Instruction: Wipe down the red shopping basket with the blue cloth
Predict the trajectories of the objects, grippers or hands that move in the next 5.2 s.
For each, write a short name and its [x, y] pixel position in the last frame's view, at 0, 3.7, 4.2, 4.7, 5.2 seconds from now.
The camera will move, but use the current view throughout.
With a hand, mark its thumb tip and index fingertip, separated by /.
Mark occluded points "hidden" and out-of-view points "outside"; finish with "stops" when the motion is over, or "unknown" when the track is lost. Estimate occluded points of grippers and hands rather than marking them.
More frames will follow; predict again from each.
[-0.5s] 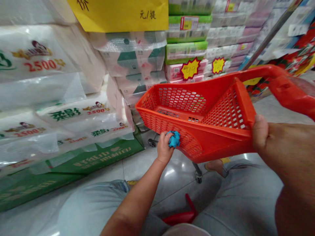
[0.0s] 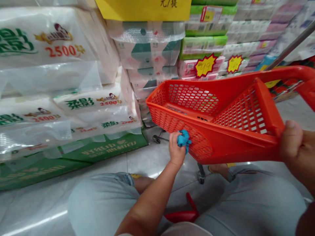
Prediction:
blue cloth: [184, 140] [191, 151] [190, 145] [197, 140] [210, 146]
left hand: [181, 140]/[180, 134] [190, 148]/[186, 146] [191, 143]/[185, 140] [201, 142]/[196, 135] [207, 146]/[208, 136]
right hand: [282, 132]/[278, 142] [288, 129]/[303, 142] [286, 126]/[302, 141] [290, 126]/[298, 141] [290, 126]/[295, 141]

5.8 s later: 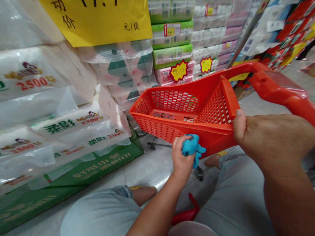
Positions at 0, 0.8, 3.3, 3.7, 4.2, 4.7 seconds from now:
red shopping basket cart: [191, 113] [192, 111] hidden [206, 115] [205, 115] [203, 114]
blue cloth: [193, 147] [218, 142] [146, 146] [156, 160] [153, 144] [152, 148]
left hand: [191, 147]/[190, 137] [211, 145]/[216, 133] [145, 147]/[151, 141] [156, 159]/[160, 150] [151, 146]/[157, 137] [149, 147]/[154, 137]

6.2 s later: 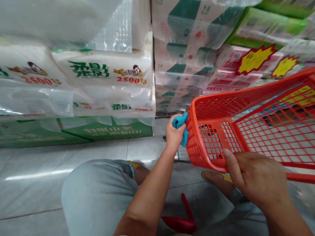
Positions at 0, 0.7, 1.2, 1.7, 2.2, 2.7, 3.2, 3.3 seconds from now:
red shopping basket cart: [251, 128] [284, 132] outside [314, 146] [303, 160] [312, 163] [285, 152] [276, 151]
blue cloth: [182, 126] [188, 159] [183, 143] [179, 106] [182, 125] [194, 139] [212, 141] [226, 137]
left hand: [183, 126]/[181, 120] [189, 158]/[187, 150] [187, 141]/[184, 133] [186, 109]/[184, 106] [194, 131]/[190, 122] [187, 142]/[197, 132] [208, 140]/[215, 145] [224, 140]/[234, 141]
right hand: [222, 156]/[231, 167] [225, 150]/[234, 163] [224, 149]/[226, 158] [242, 182]/[235, 188] [270, 224]/[264, 234] [251, 209]/[245, 215] [307, 177]/[306, 193] [295, 172]/[303, 190]

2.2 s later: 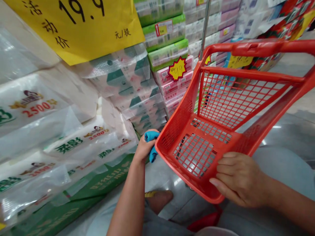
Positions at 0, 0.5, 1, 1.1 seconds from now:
blue cloth: [152, 142] [158, 149] [174, 142] [181, 133]
left hand: [161, 141]/[158, 136] [155, 153]/[157, 143] [170, 143]/[177, 143] [182, 136]/[187, 133]
right hand: [212, 178]/[222, 187] [197, 175]/[206, 181] [228, 132]/[241, 140] [226, 132]/[240, 140]

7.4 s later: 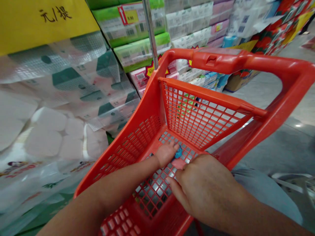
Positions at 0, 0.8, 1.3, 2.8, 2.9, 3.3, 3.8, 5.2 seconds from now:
red shopping basket cart: [180, 141] [171, 149] [171, 152] [178, 149] [178, 150] [180, 148] [175, 147] [170, 147]
blue cloth: [178, 152] [155, 157] [146, 196] hidden [110, 174] [107, 173] hidden [140, 135]
left hand: [177, 154]/[176, 148] [153, 164]/[159, 161] [142, 199]/[155, 190] unknown
right hand: [178, 179]/[184, 187] [174, 169]/[187, 177] [178, 161]/[195, 168] [175, 162]/[188, 167] [174, 163]/[188, 169] [175, 170]/[187, 173] [174, 170]/[187, 174] [170, 165]/[180, 169]

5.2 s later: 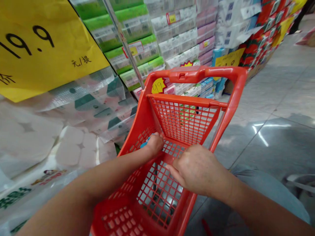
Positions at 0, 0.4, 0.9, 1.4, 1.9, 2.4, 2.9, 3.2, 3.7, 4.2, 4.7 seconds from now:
red shopping basket cart: [170, 151] [167, 152] [163, 155] [163, 156] [161, 156] [160, 160] [150, 172] [139, 176] [152, 166] [155, 176] [166, 164]
blue cloth: [146, 143] [145, 130] [133, 129] [153, 109] [183, 102] [203, 101] [247, 138] [199, 174] [191, 215] outside outside
left hand: [160, 140]/[160, 140] [156, 130]/[156, 131] [150, 128]/[151, 129] [146, 111]/[148, 108] [176, 104]/[182, 98] [200, 110]/[212, 100] [242, 139]/[262, 137] [205, 187]/[221, 186] unknown
right hand: [170, 166]/[180, 170] [170, 166]/[181, 171] [169, 167]/[180, 171] [168, 163]/[175, 168] [168, 168]/[177, 170] [168, 167]/[178, 170] [171, 183]/[183, 190] [251, 225]/outside [183, 152]/[193, 168] [186, 151]/[196, 167] [189, 150]/[205, 168]

